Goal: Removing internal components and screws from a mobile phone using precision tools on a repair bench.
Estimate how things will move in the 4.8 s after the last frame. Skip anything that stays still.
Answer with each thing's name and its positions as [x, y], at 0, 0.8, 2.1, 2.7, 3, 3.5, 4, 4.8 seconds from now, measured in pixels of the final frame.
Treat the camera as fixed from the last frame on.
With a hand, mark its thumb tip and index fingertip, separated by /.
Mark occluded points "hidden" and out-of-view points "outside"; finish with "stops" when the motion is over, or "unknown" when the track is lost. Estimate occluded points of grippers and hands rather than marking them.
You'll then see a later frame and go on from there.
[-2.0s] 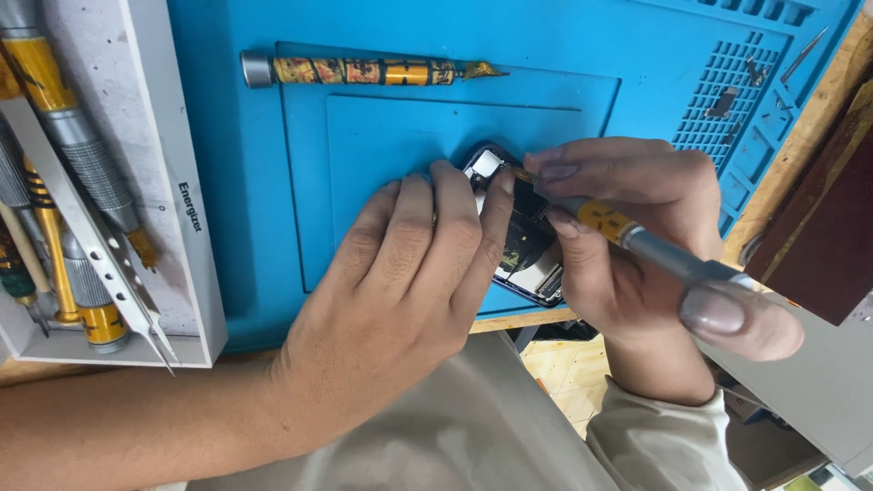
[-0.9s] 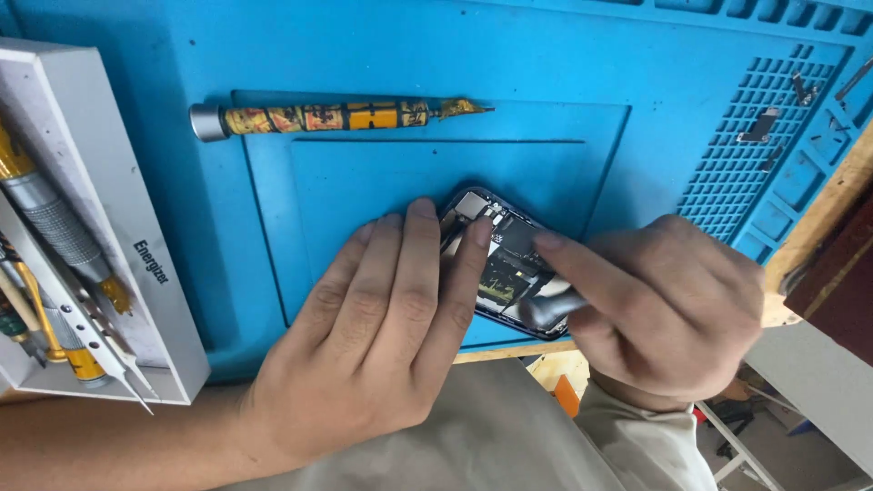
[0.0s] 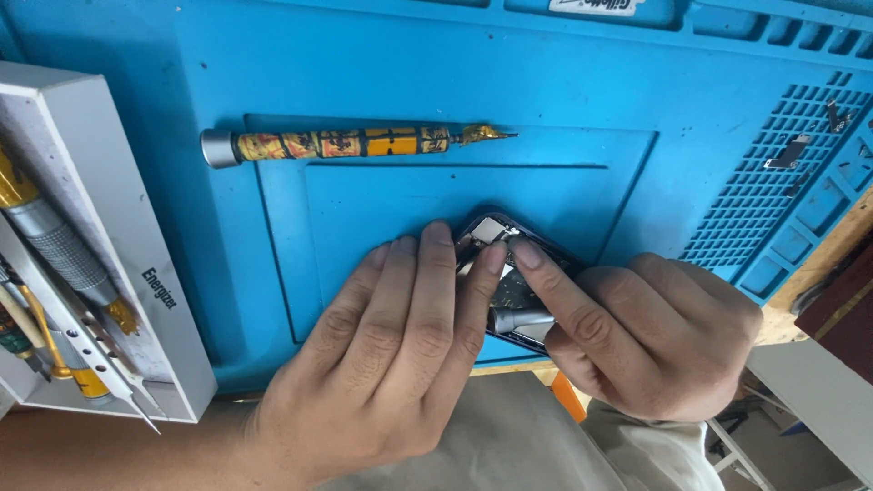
opened phone chassis: [511, 284] [529, 287] [526, 301] [526, 301] [526, 301] [526, 301] [526, 301] [577, 318]
silver screwdriver with yellow band: [525, 321] [591, 374] [267, 304] [286, 307] stops
orange patterned screwdriver: [355, 142] [355, 142] [355, 142] [355, 142] [355, 142] [355, 142] [355, 142] [394, 160]
left hand: [476, 308]/[498, 248] [482, 322]/[505, 255] [275, 370]/[297, 350] [286, 346]/[297, 335] [274, 334]/[281, 321] [263, 342]/[268, 330] [326, 397]/[332, 392] [376, 342]/[390, 320]
right hand: [547, 334]/[527, 256] [599, 380]/[599, 299] outside unknown

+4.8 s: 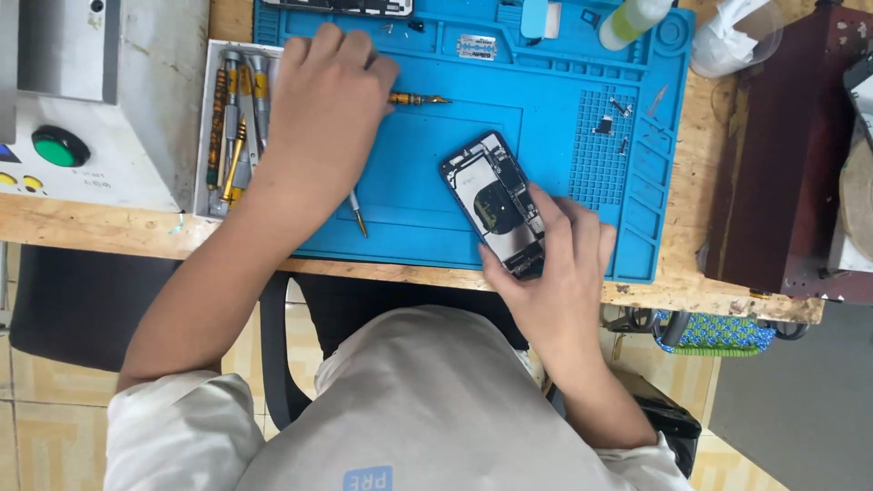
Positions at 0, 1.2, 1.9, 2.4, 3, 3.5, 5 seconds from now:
opened phone chassis: [496, 205] [470, 183] stops
small black shield plate: [604, 125] [604, 125] [601, 119] [602, 120] [606, 117] [604, 117] [607, 105]
left hand: [378, 99]/[382, 69] [523, 320]/[496, 324] [500, 321]/[488, 316] [505, 318]/[491, 316] [507, 320]/[494, 315] [504, 308]/[489, 315] [502, 310]/[485, 316]
right hand: [484, 242]/[536, 187] [616, 113]/[645, 100] [604, 96]/[627, 84] [609, 91]/[625, 82] [616, 91]/[625, 85] [602, 91]/[611, 89] [610, 87]/[610, 90]

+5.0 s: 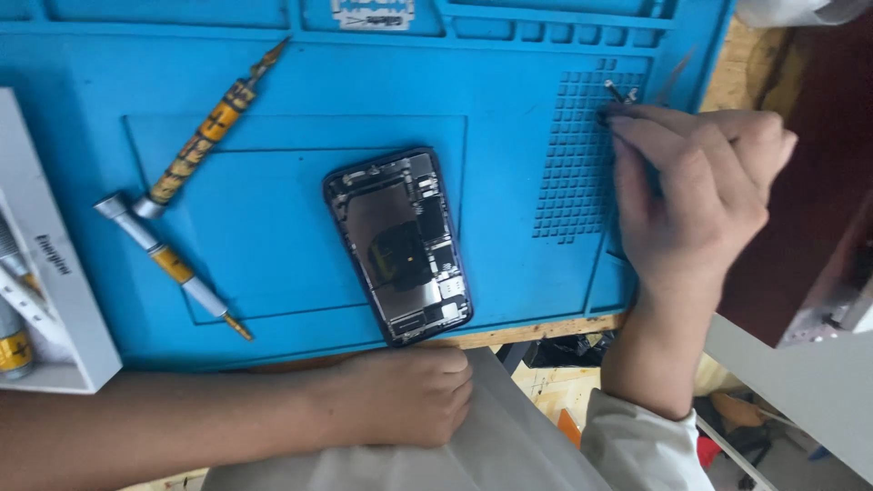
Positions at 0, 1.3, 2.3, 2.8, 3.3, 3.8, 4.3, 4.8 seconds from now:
small black shield plate: [607, 117] [667, 127] [709, 123] [607, 135] stops
narrow metal bracket: [619, 93] [619, 93] [619, 93] [619, 93] [619, 93] [636, 86] [645, 88] [662, 87]
right hand: [624, 123]/[622, 124] [683, 132]/[710, 121] [727, 125]/[789, 119] [622, 137]/[653, 131] [672, 91]/[698, 87] [647, 89]/[671, 90] [659, 92]/[675, 88] [706, 94]/[708, 85]

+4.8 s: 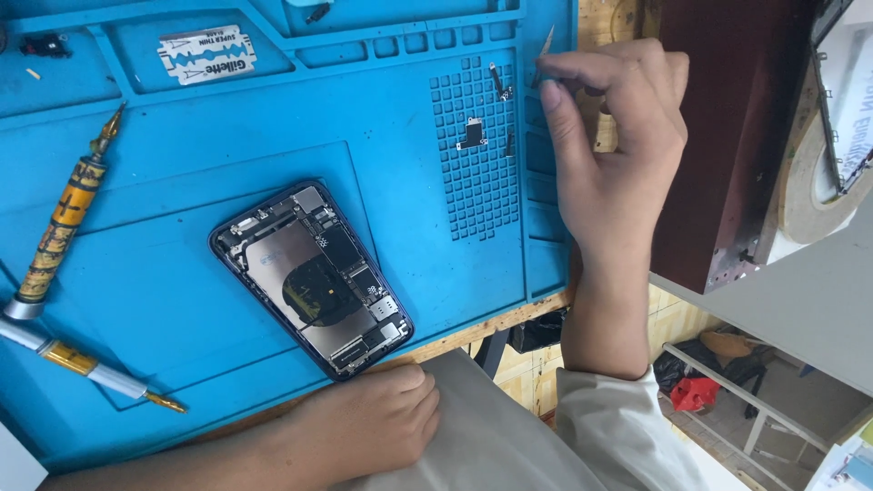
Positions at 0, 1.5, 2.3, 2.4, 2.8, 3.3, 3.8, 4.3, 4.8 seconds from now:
small black shield plate: [472, 134] [473, 136] [476, 154] [494, 170] [555, 125] [520, 137] [475, 145] [467, 135] [467, 135]
right hand: [544, 79]/[545, 69] [473, 149]/[492, 112] [480, 159]/[502, 157] [496, 177]/[517, 174] [574, 118]/[583, 115] [527, 123]/[534, 120] [481, 136]/[488, 132] [569, 100]/[574, 101] [814, 164]/outside

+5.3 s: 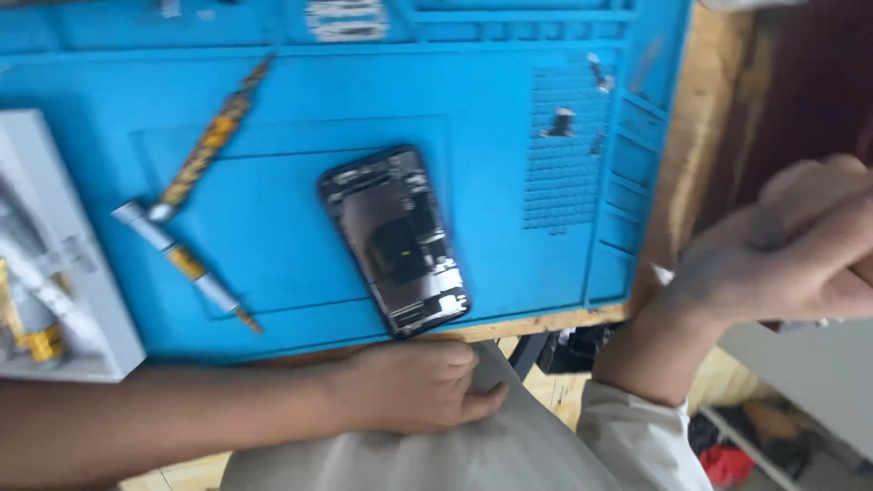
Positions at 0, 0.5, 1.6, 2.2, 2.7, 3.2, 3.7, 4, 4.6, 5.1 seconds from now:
opened phone chassis: [394, 241] [387, 254] [322, 418] [387, 461] outside outside outside outside [417, 478] [403, 459]
left hand: [459, 392]/[506, 391] [425, 391]/[420, 384] [316, 473]/[311, 449] outside outside outside outside outside outside outside
right hand: outside/[805, 255] [314, 361]/[397, 270] outside/[353, 447] outside outside outside outside outside outside outside/[435, 471]

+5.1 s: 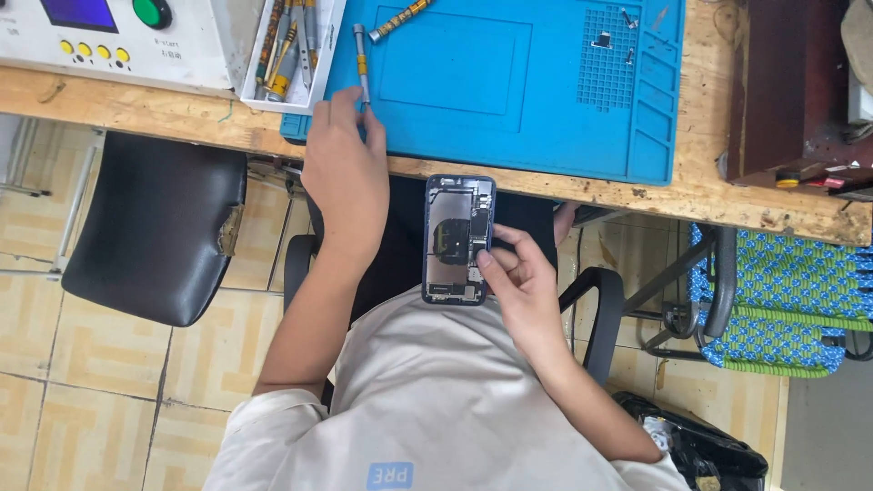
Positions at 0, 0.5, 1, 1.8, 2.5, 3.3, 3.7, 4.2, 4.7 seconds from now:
opened phone chassis: [458, 240] [466, 238] [461, 250] [475, 120] stops
orange patterned screwdriver: [402, 18] [402, 18] [402, 18] outside [529, 78] [524, 91] [523, 96] [602, 55] [555, 93]
silver tweezers: [301, 41] [301, 41] [301, 41] [301, 41] [301, 41] [330, 44] [345, 44] [315, 8] outside
left hand: [367, 111]/[361, 91] [463, 239]/[456, 218] [381, 135]/[382, 118] outside outside [370, 30]/[365, 9] [364, 30]/[360, 8] outside [291, 49]/[295, 5]
right hand: [483, 255]/[487, 227] [495, 259]/[509, 227] [496, 253]/[503, 240] [500, 47]/[498, 15] outside outside [531, 6]/outside outside/[559, 23] [522, 39]/[531, 45]

